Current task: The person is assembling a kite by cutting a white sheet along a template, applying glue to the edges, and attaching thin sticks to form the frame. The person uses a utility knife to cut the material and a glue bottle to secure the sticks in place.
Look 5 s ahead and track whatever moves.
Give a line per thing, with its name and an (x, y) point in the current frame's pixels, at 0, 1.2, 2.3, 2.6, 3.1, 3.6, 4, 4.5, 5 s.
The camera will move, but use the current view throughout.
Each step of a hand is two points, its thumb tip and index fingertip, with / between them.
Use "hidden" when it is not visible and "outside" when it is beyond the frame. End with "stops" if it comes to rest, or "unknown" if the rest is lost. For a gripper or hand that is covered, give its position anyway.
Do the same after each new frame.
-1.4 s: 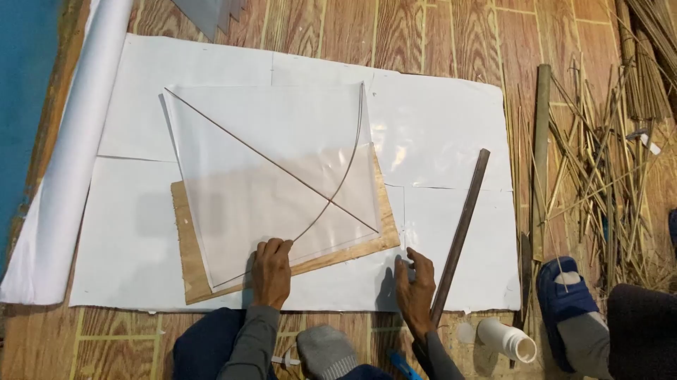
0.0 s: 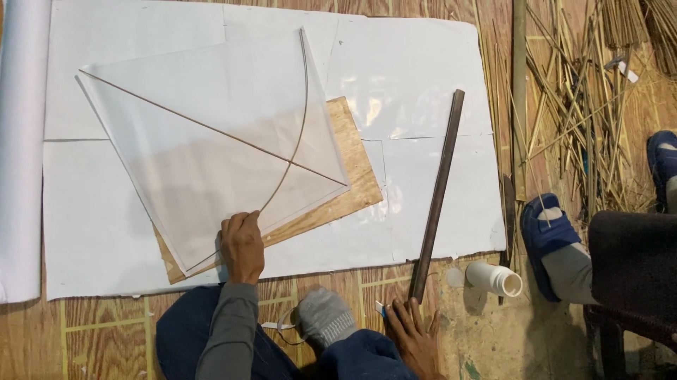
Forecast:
blue utility knife: (383, 313) (364, 240) (346, 217) (345, 216) (347, 214) (343, 215) (341, 215) (338, 245) (353, 229)
left hand: (251, 223)/(256, 212) (339, 207)/(340, 184) (343, 183)/(338, 179) (343, 185)/(337, 179) (342, 185)/(334, 175) (343, 185)/(334, 174) (344, 185)/(336, 174) (342, 185)/(335, 178) (281, 183)/(280, 180)
right hand: (381, 340)/(387, 305) (360, 231)/(358, 221) (347, 211)/(348, 199) (345, 211)/(346, 199) (346, 210)/(348, 200) (342, 211)/(346, 202) (342, 211)/(344, 203) (338, 239)/(338, 233) (353, 224)/(356, 216)

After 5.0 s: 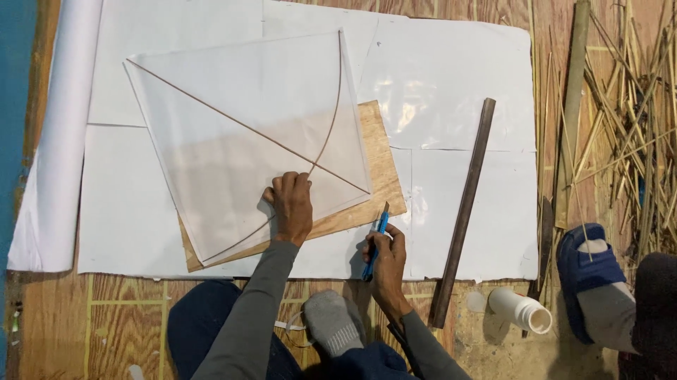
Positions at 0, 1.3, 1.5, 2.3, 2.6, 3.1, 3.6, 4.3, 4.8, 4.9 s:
translucent white kite with stick frame: (256, 139) (291, 110) (291, 113) (295, 110) (295, 110) (295, 110) (295, 110) (292, 110) (289, 112) (285, 116)
blue utility knife: (377, 243) (347, 240) (307, 239) (265, 250) (264, 250) (264, 250) (263, 251) (385, 304) (409, 332) (409, 332)
left hand: (308, 183)/(307, 180) (289, 184)/(283, 171) (248, 221)/(229, 207) (236, 232)/(237, 209) (236, 233)/(238, 209) (238, 234)/(239, 210) (238, 234)/(239, 211) (237, 220)/(236, 225) (240, 223)/(226, 242) (227, 226)/(215, 245)
right hand: (377, 235)/(381, 226) (350, 236)/(345, 227) (308, 239)/(306, 226) (265, 252)/(259, 241) (264, 253)/(256, 240) (266, 252)/(257, 240) (268, 257)/(258, 242) (385, 311)/(385, 287) (395, 295)/(397, 270) (389, 268)/(391, 245)

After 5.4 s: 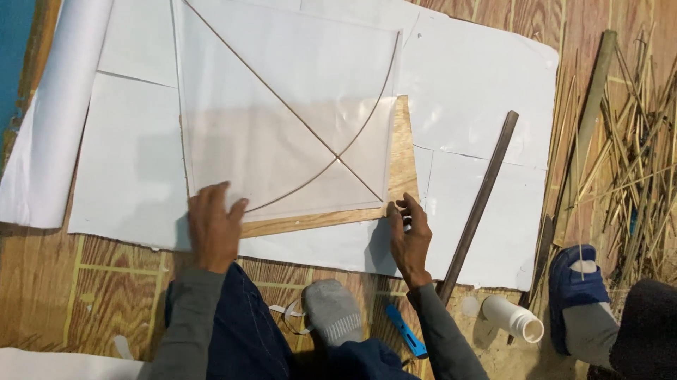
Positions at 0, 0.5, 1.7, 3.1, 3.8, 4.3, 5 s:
translucent white kite with stick frame: (288, 110) (287, 108) (287, 110) (290, 123) (290, 123) (291, 123) (288, 117)
left hand: (244, 202)/(229, 185) (341, 212)/(331, 176) (341, 219)/(334, 188) (343, 229)/(337, 200) (339, 222)/(338, 199) (339, 222)/(338, 199) (345, 210)/(343, 188)
right hand: (393, 211)/(405, 195) (385, 202)/(401, 190) (397, 210)/(411, 196) (391, 222)/(389, 205) (389, 219)/(392, 199) (386, 220)/(387, 199) (393, 201)/(390, 186)

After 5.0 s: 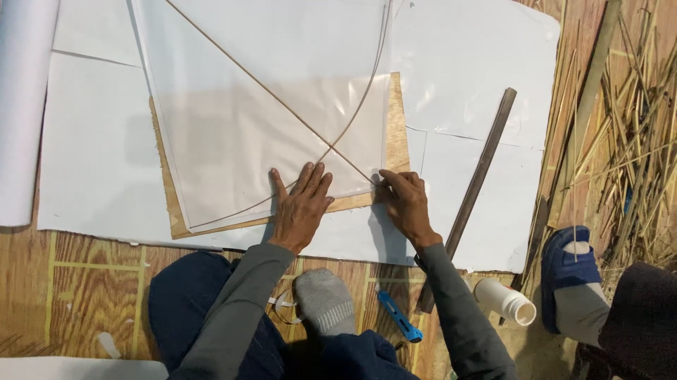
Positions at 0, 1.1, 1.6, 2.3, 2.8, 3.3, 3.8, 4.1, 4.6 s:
translucent white kite with stick frame: (269, 100) (270, 99) (270, 99) (291, 81) stops
left hand: (333, 199)/(330, 176) (329, 197)/(331, 176) (323, 198)/(330, 177) (353, 182)/(354, 161) (327, 193)/(332, 173) (316, 197)/(320, 175) (333, 189)/(328, 186) (328, 187)/(319, 187) (316, 190)/(312, 181)
right hand: (383, 188)/(380, 173) (348, 219)/(361, 191) (329, 225)/(346, 193) (352, 207)/(365, 177) (346, 210)/(358, 180) stops

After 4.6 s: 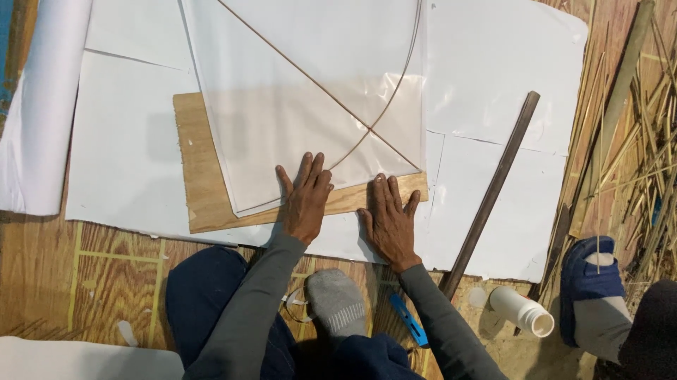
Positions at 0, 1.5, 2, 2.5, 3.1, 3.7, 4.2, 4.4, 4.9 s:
left hand: (331, 189)/(327, 180) (321, 192)/(331, 171) (325, 190)/(333, 168) (334, 191)/(334, 170) (305, 199)/(315, 184) (304, 199)/(315, 183) (302, 196)/(311, 181) (290, 207)/(287, 190) (276, 199)/(268, 211)
right hand: (359, 210)/(373, 179) (374, 203)/(393, 172) (337, 218)/(351, 184) (341, 197)/(341, 164) (332, 213)/(336, 181) (366, 205)/(383, 172) (311, 215)/(316, 181) stops

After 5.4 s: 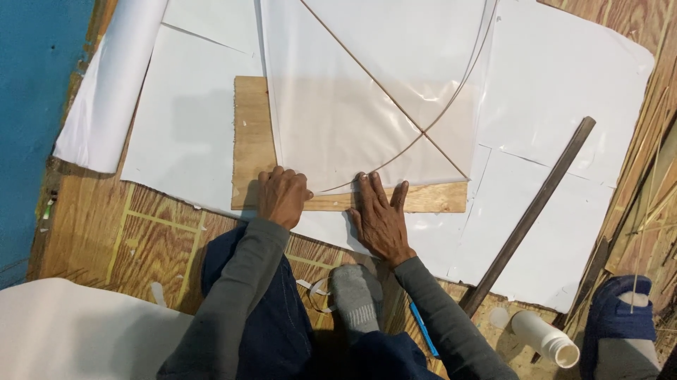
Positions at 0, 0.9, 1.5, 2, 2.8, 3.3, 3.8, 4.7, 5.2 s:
left hand: (308, 192)/(299, 195) (300, 192)/(294, 192) (295, 202)/(294, 192) (296, 196)/(292, 196) (297, 188)/(286, 176) (290, 192)/(271, 166) (304, 191)/(277, 154) stops
right hand: (350, 209)/(359, 177) (350, 208)/(358, 176) (350, 208)/(359, 177) (350, 207)/(358, 176) (307, 189)/(327, 146) (306, 192)/(326, 135) (307, 193)/(330, 137) (328, 189)/(363, 135) (380, 185)/(426, 127)

